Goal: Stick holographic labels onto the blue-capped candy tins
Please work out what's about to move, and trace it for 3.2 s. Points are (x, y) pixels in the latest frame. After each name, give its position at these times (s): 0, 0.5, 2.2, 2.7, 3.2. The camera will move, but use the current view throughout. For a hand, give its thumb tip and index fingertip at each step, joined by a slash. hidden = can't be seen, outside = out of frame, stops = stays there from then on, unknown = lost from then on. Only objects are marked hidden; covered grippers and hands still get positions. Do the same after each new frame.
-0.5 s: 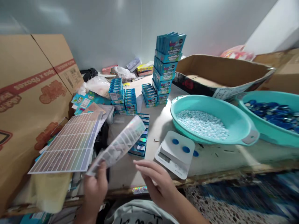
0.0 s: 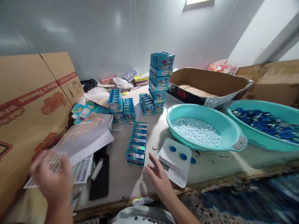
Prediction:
blue display tray of candy tins: (137, 144) (138, 141) (148, 94) stops
blue display tray of candy tins: (129, 109) (129, 109) (130, 108) (130, 108) (143, 149)
left hand: (74, 154)/(64, 146) (141, 162)/(138, 149) (137, 118)/(121, 117) (136, 119)/(121, 114) (132, 172)/(126, 154)
right hand: (147, 164)/(147, 153) (141, 156)/(142, 146) (184, 182)/(176, 173) (184, 185)/(176, 177) (180, 181)/(176, 176)

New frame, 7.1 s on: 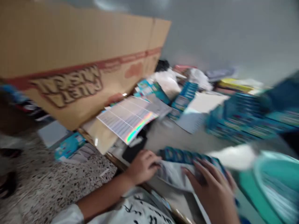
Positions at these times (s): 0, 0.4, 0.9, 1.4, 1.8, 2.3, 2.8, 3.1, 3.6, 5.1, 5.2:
narrow holographic label sheet: (175, 175) (176, 179) (161, 174) (166, 170) (180, 162) (176, 188) (162, 187) (163, 190) (159, 187) (164, 179) (164, 179)
left hand: (159, 167)/(161, 161) (153, 165)/(153, 163) (156, 168)/(153, 165) (155, 170)/(155, 166) (170, 157)/(166, 159) (163, 177)/(171, 177) (163, 182)/(164, 183) (169, 211)/(168, 194) (167, 193)/(168, 194) (163, 200)/(174, 203) (163, 200)/(173, 202)

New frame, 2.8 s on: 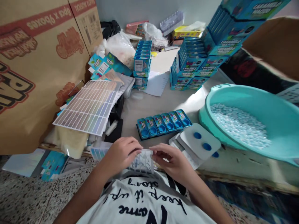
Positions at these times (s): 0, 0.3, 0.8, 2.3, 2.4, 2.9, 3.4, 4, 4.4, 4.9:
narrow holographic label sheet: (133, 159) (134, 161) (131, 161) (129, 153) (129, 153) (128, 152) (127, 153) (127, 153) (126, 152) (128, 150)
left hand: (140, 150)/(141, 151) (151, 169)/(147, 157) (147, 156)/(149, 156) (144, 164)/(152, 162) (144, 164)/(151, 161) (144, 165)/(149, 165) (144, 166)/(149, 165) (141, 165)/(147, 163) (143, 161)/(147, 162) (144, 161)/(149, 160)
right hand: (151, 154)/(147, 152) (153, 163)/(149, 158) (152, 159)/(150, 163) (152, 158)/(157, 161) (151, 160)/(157, 161) (151, 158)/(163, 160) (150, 158)/(162, 162) (149, 157)/(160, 161) (149, 154)/(159, 159) (152, 153)/(162, 158)

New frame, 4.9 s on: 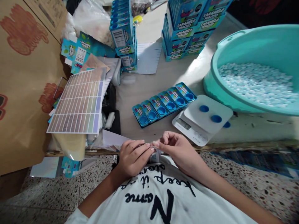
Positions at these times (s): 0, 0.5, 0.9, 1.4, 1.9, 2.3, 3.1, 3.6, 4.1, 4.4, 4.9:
narrow holographic label sheet: (126, 145) (133, 145) (123, 122) (156, 129) (173, 126) (168, 119) (178, 83) stops
small holographic label: hidden hidden hidden hidden hidden hidden (147, 130) (147, 126) (154, 130) (147, 124) (146, 124)
left hand: (148, 151)/(153, 149) (147, 151)/(151, 152) (110, 153)/(121, 148) (119, 146)/(130, 127) (153, 121)/(165, 111) (156, 119)/(163, 118) (132, 121)/(131, 122) (134, 125)/(128, 112) (152, 137)/(145, 136) (148, 132)/(141, 137) (148, 135)/(147, 131)
right hand: (152, 144)/(167, 145) (157, 137)/(170, 142) (161, 115)/(176, 130) (159, 138)/(152, 130) (186, 114)/(176, 119) (180, 105)/(168, 112) (161, 110)/(152, 109) (156, 127)/(156, 131) (157, 122)/(144, 117) (145, 115)/(131, 110) (141, 113)/(132, 113)

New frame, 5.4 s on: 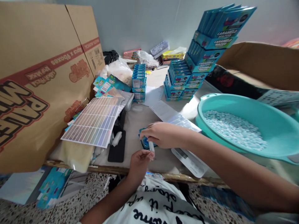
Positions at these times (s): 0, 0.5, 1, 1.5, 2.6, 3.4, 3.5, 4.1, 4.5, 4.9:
narrow holographic label sheet: (174, 117) (174, 117) (178, 118) (171, 121) (156, 132) (163, 135) (163, 135) (162, 120) (174, 105) (174, 105)
small holographic label: (151, 147) (150, 143) (148, 141) stops
small holographic label: hidden hidden hidden hidden hidden hidden hidden (171, 155) (137, 133) (149, 139)
left hand: (155, 152)/(152, 156) (153, 149)/(151, 152) (149, 149)/(146, 147) (149, 141)/(150, 135) (181, 136)/(188, 129) (171, 130)/(179, 125) (170, 132)/(179, 129) (167, 152)/(165, 157) (142, 132)/(132, 122) (143, 140)/(146, 133)
right hand: (148, 138)/(141, 140) (146, 137)/(140, 136) (154, 123)/(153, 125) (188, 128)/(193, 117) (199, 131)/(187, 126) (206, 135)/(195, 130) (206, 136)/(195, 132) (219, 118)/(210, 116) (190, 117)/(191, 104) (156, 142)/(152, 143)

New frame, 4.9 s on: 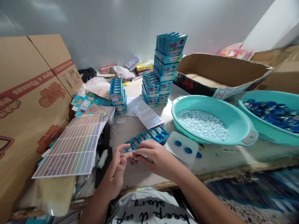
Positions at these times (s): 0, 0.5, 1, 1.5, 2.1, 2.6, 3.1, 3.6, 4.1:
small holographic label: (129, 154) (140, 147) (145, 149) (145, 152) (141, 157) (142, 155) (141, 152) (138, 149) (138, 149)
left hand: (122, 157)/(127, 147) (143, 157)/(140, 147) (136, 145)/(135, 149) (143, 151)/(142, 152) (137, 153)/(139, 157) (141, 147)/(139, 140) (139, 146)/(137, 136) (142, 122)/(146, 119) (159, 119)/(156, 119)
right hand: (136, 155)/(133, 157) (148, 143)/(144, 143) (152, 151)/(149, 155) (151, 154)/(150, 156) (147, 159)/(143, 152) (145, 159)/(147, 151) (143, 155)/(150, 159) (139, 169)/(147, 174) (172, 175)/(180, 188)

